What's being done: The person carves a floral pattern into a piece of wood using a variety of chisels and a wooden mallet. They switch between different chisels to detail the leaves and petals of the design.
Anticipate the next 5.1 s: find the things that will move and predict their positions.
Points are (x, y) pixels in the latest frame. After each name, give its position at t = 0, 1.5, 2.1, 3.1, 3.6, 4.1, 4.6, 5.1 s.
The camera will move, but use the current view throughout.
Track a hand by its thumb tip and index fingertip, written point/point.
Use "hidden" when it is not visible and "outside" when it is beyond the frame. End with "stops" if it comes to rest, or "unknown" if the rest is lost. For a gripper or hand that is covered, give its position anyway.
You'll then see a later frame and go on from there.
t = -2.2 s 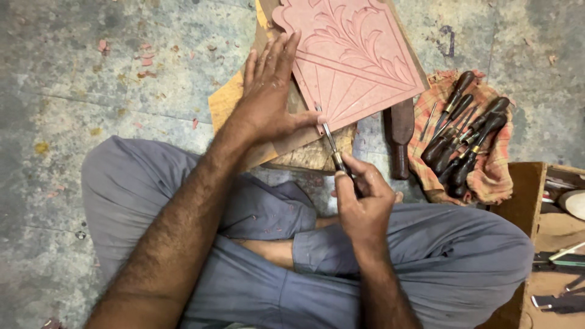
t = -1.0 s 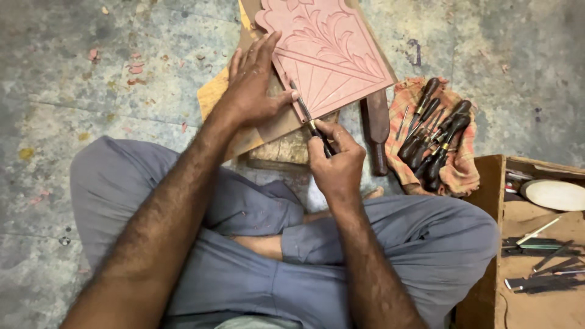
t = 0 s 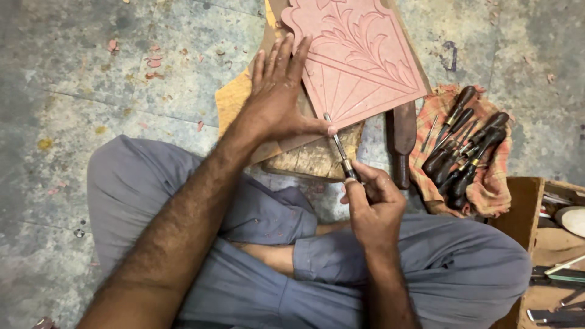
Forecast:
black-handled chisel with brass ferrule: (346, 163) (343, 147) (344, 135) (333, 129) (334, 134) (329, 119) (327, 109) (354, 116)
left hand: (331, 135)/(305, 34) (327, 121)/(300, 30) (327, 117)/(297, 27) (324, 108)/(294, 15) (325, 113)/(292, 17) (322, 99)/(291, 14) (317, 88)/(293, 13) (303, 59)/(291, 16)
right hand: (350, 181)/(353, 162) (351, 164)/(352, 148) (348, 148)/(352, 130) (338, 146)/(342, 128) (337, 153)/(342, 135) (332, 135)/(336, 118) (329, 123)/(333, 107) (354, 135)/(360, 117)

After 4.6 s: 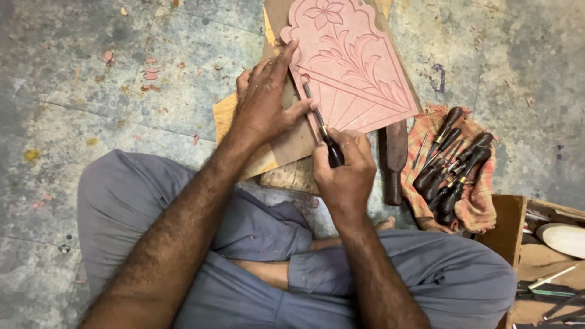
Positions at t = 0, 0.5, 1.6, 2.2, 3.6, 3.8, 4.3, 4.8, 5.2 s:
black-handled chisel with brass ferrule: (324, 130) (349, 137) (340, 155) (339, 155) (374, 163) (365, 177) (347, 177) (341, 170) (346, 181)
pink carved panel on backing board: (346, 68) (346, 68) (346, 68) (346, 68) (368, 107) (376, 115) stops
left hand: (314, 109)/(292, 40) (301, 81)/(289, 42) (328, 134)/(304, 48) (326, 131)/(303, 46) (294, 103)/(283, 90) (322, 139)/(303, 74) (336, 139)/(313, 69) (335, 152)/(319, 66) (335, 154)/(324, 58)
right hand: (326, 143)/(330, 128) (350, 155)/(355, 137) (343, 170)/(348, 154) (344, 171)/(348, 154) (375, 179)/(382, 163) (365, 191)/(371, 175) (349, 195)/(355, 179) (340, 187)/(347, 172) (346, 198)/(353, 182)

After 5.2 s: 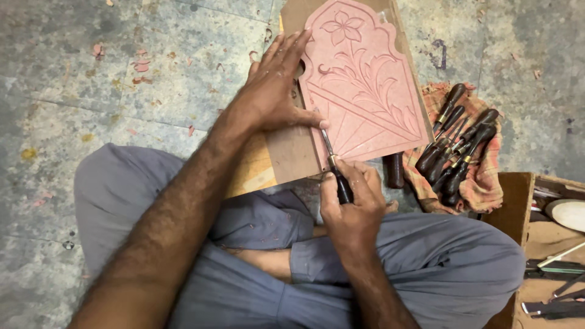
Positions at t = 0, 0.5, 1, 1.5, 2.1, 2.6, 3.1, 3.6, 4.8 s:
black-handled chisel with brass ferrule: (332, 158) (329, 143) (339, 160) (332, 156) (331, 159) (335, 157) (325, 160) (327, 151) (341, 147)
left hand: (322, 133)/(305, 32) (321, 119)/(310, 37) (308, 74)/(300, 26) (324, 131)/(307, 31) (322, 128)/(306, 32) (315, 95)/(300, 30) (318, 135)/(308, 33) (321, 127)/(311, 31) (297, 71)/(300, 26)
right hand: (333, 176)/(339, 159) (331, 162)/(337, 146) (341, 175)/(349, 158) (334, 174)/(339, 157) (332, 171)/(338, 155) (334, 172)/(341, 153) (325, 175)/(331, 157) (326, 168)/(332, 149) (343, 164)/(348, 149)

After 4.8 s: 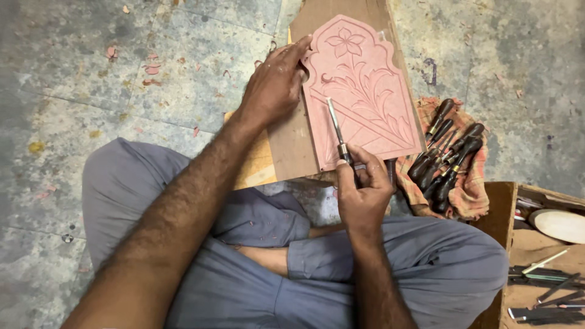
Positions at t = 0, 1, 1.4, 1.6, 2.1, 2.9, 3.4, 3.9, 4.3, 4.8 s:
black-handled chisel with brass ferrule: (343, 148) (350, 135) (361, 111) (362, 102) (362, 95) (364, 124) (344, 151) (337, 163) (336, 167) (333, 153)
left hand: (303, 75)/(308, 34) (327, 125)/(307, 40) (332, 109)/(301, 38) (332, 104)/(298, 36) (330, 98)/(297, 38) (293, 79)/(289, 30) (322, 121)/(307, 46) (321, 141)/(310, 51) (320, 142)/(310, 48) (319, 127)/(309, 47)
right hand: (344, 164)/(349, 149) (364, 151)/(359, 136) (385, 115)/(374, 107) (385, 102)/(374, 96) (387, 92)/(376, 86) (383, 139)/(381, 125) (352, 171)/(354, 154) (337, 177)/(344, 162) (334, 181)/(339, 168) (330, 166)/(337, 153)

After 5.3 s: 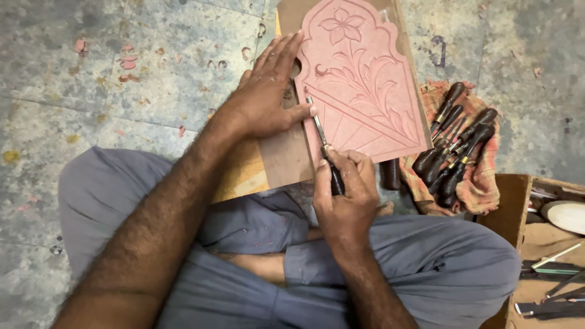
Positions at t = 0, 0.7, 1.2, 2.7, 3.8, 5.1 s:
black-handled chisel with brass ferrule: (326, 148) (332, 154) (327, 151) (315, 142) (329, 145) (316, 145)
left hand: (314, 116)/(301, 32) (290, 70)/(290, 29) (319, 124)/(295, 32) (314, 112)/(296, 28) (322, 122)/(301, 28) (317, 118)/(300, 26)
right hand: (326, 164)/(332, 149) (334, 168)/(340, 155) (329, 166)/(333, 152) (318, 153)/(319, 141) (330, 160)/(334, 143) (315, 157)/(320, 142)

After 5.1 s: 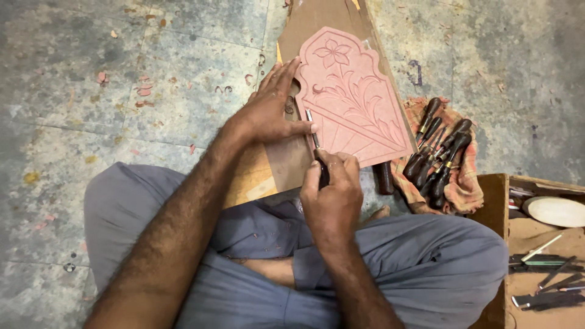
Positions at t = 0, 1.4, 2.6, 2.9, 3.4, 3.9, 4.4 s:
black-handled chisel with brass ferrule: (318, 154) (325, 160) (337, 179) (337, 182) (337, 182) (331, 165) (331, 152)
left hand: (315, 133)/(295, 57) (280, 85)/(282, 51) (302, 109)/(308, 94) (327, 161)/(308, 75) (323, 160)/(307, 76) (320, 141)/(303, 70) (321, 149)/(300, 71)
right hand: (318, 164)/(321, 150) (324, 174)/(330, 155) (339, 197)/(343, 179) (338, 200)/(341, 185) (335, 200)/(339, 183) (329, 182)/(334, 165) (331, 167)/(336, 151)

